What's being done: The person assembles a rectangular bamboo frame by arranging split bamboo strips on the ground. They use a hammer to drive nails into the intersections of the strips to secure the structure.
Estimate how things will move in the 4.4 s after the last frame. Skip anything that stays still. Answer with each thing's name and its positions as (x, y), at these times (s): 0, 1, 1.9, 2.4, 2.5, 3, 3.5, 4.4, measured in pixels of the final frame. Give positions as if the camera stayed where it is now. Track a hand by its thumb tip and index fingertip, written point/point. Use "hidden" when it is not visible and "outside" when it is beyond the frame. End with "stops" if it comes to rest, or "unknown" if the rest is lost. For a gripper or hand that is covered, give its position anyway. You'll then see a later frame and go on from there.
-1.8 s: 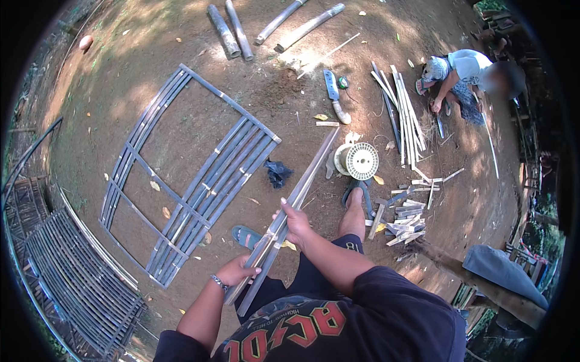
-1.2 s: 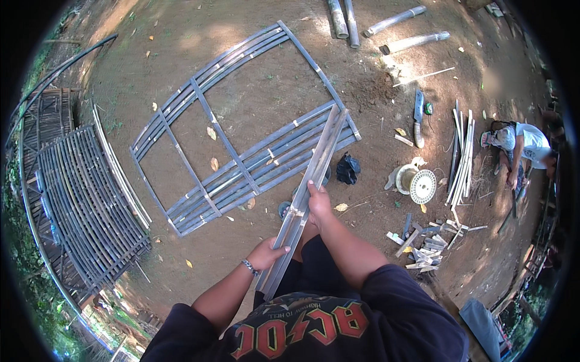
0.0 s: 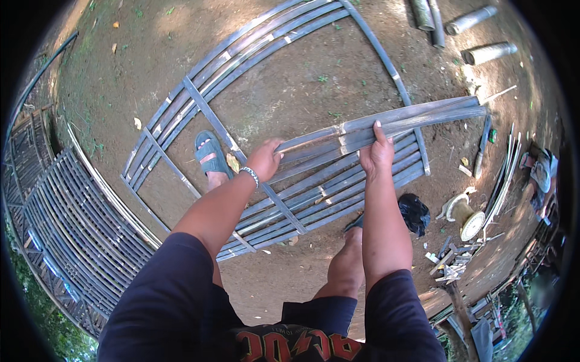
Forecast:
split bamboo strip with a pale edge: (362, 125) (290, 82) (274, 83) (274, 74) (273, 74) (280, 74) (271, 71) (270, 73)
split bamboo strip with a pale underside: (364, 135) (265, 124) stops
grey split bamboo strip: (361, 143) (314, 155) stops
left hand: (281, 157)/(282, 145) (214, 113)/(205, 108) (212, 109)/(199, 111) (211, 111)/(200, 112) (211, 114)/(201, 115) (215, 119)/(209, 118) stops
right hand: (376, 124)/(382, 119) (312, 97)/(336, 90) (288, 65)/(320, 59) (288, 58)/(320, 51) (288, 57)/(320, 50) (301, 54)/(329, 48) (290, 55)/(319, 47) (294, 54)/(324, 48)

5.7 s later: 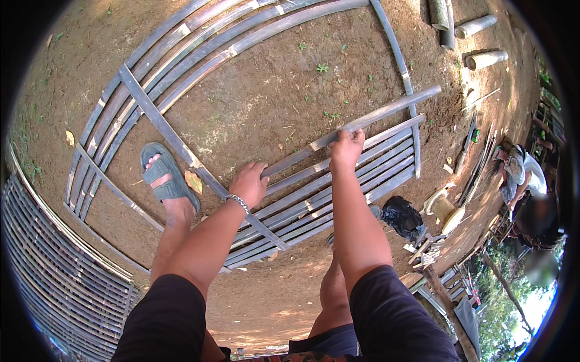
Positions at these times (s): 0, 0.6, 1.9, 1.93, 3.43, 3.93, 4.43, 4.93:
split bamboo strip with a pale underside: (349, 129) (293, 74) (249, 61) (250, 60) (254, 53) stops
grey split bamboo strip: (326, 164) (326, 164) (326, 164) (326, 164) (326, 164) (337, 157) (304, 90) (263, 83)
left hand: (265, 177)/(264, 166) (178, 140)/(162, 137) (168, 118)/(156, 132) (169, 118)/(157, 131) (185, 131)/(159, 130) (264, 192)/(260, 180) (184, 147)/(165, 141) (188, 144)/(166, 153)
right hand: (340, 129)/(351, 127) (334, 63)/(336, 58) (270, 50)/(267, 55) (270, 49)/(267, 55) (321, 77)/(338, 78) (342, 145)/(363, 151) (340, 79)/(350, 77) (276, 73)/(288, 71)

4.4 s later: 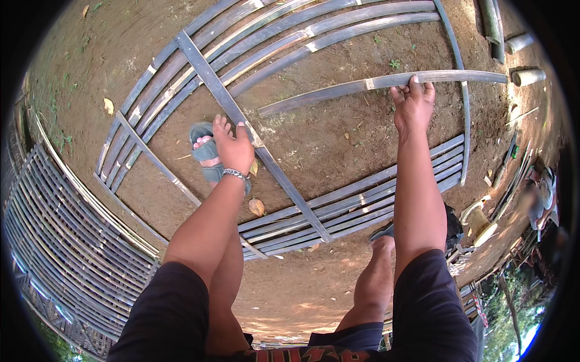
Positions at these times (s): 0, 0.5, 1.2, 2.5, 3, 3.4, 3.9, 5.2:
grey split bamboo strip: (381, 82) (335, 66) (335, 60) (348, 50) stops
black plastic bag: (452, 228) (452, 228) (452, 228) (452, 228) (452, 228) (452, 228) (452, 228) (474, 258)
left hand: (244, 124)/(222, 116) (248, 121)/(220, 129) (249, 124)/(226, 122) (250, 136)/(228, 127) (262, 173)/(247, 155) (315, 199)/(306, 183) (349, 244)/(343, 224) (291, 257)/(279, 228)
right hand: (411, 78)/(418, 77) (349, 62)/(358, 61) (351, 54)/(388, 49) (406, 139)/(422, 141) (343, 222)/(349, 210) (381, 250)/(389, 239) (377, 249)/(382, 239) (467, 271)/(463, 276)

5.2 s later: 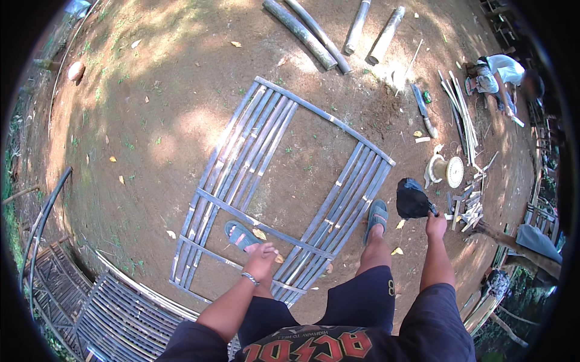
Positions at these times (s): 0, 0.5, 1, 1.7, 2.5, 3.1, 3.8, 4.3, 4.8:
black plastic bag: (413, 200) (360, 120) (348, 82) hidden hidden hidden (313, 95) stops
left hand: (275, 252)/(270, 246) (184, 276)/(179, 276) (278, 206)/(274, 207) (234, 210)/(231, 214) (233, 202)/(229, 207) (240, 202)/(235, 208) (233, 204)/(230, 209) stops
right hand: (427, 211)/(431, 215) (384, 132)/(387, 136) (367, 110)/(375, 105) (268, 111)/(268, 104) (279, 131)/(277, 124) (278, 142)/(276, 135) (258, 150)/(255, 150) (258, 155)/(257, 154) (259, 155)/(258, 155)

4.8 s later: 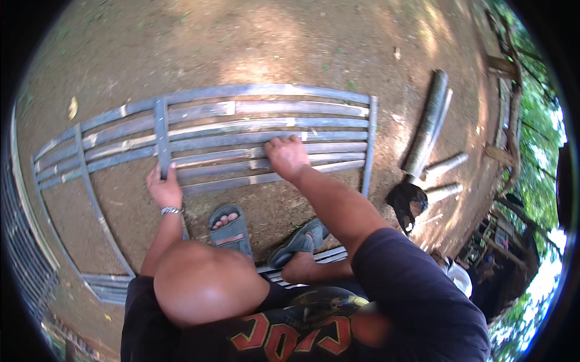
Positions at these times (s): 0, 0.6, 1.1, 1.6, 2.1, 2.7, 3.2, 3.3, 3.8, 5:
split bamboo strip with a pale edge: (267, 152) (269, 150) (273, 150) (272, 149) (278, 141) stops
split bamboo strip with a pale underside: (269, 164) (269, 164) (269, 164) (269, 164) (259, 161) (261, 159) (269, 163) (270, 161) (284, 150) (284, 150)
left hand: (173, 164)/(161, 163) (180, 165)/(167, 162) (173, 169)/(157, 162) (174, 167)/(162, 161) (177, 167)/(173, 161) (178, 167)/(173, 159) (176, 167)/(172, 162) (176, 168)/(171, 163) (167, 168)/(160, 163) (156, 86)/(153, 79)
right hand: (276, 155)/(273, 152) (282, 153)/(280, 148) (282, 155)/(282, 147) (282, 157)/(280, 145) (234, 174)/(220, 157) (235, 182)/(218, 156) (244, 181)/(230, 153) (247, 180)/(233, 152) (280, 212)/(278, 184) (307, 264)/(304, 262)

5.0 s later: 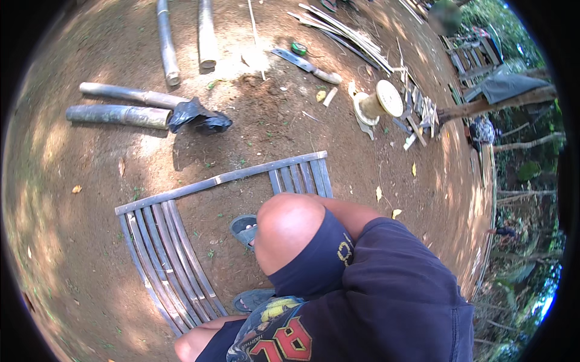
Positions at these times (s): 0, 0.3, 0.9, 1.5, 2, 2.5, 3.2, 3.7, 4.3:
wooden-handled hammer: (415, 129) (415, 129) (415, 129) (415, 129) (411, 124) (401, 125) (394, 168) (245, 145) (155, 124)
left hand: (180, 343)/(177, 344) (132, 336)/(122, 329) (146, 315)/(134, 302) (432, 152)/(417, 149) (390, 288)/(371, 297) (404, 258)/(390, 268) (386, 286)/(374, 287) (329, 312)/(325, 306) (311, 294)/(311, 287)
right hand: (290, 212)/(292, 208) (317, 249)/(312, 245) (382, 298)/(378, 297) (419, 174)/(414, 173) (411, 147)/(409, 143) (399, 145)/(400, 145) (393, 187)/(393, 190) (275, 189)/(276, 183) (187, 124)/(186, 112)

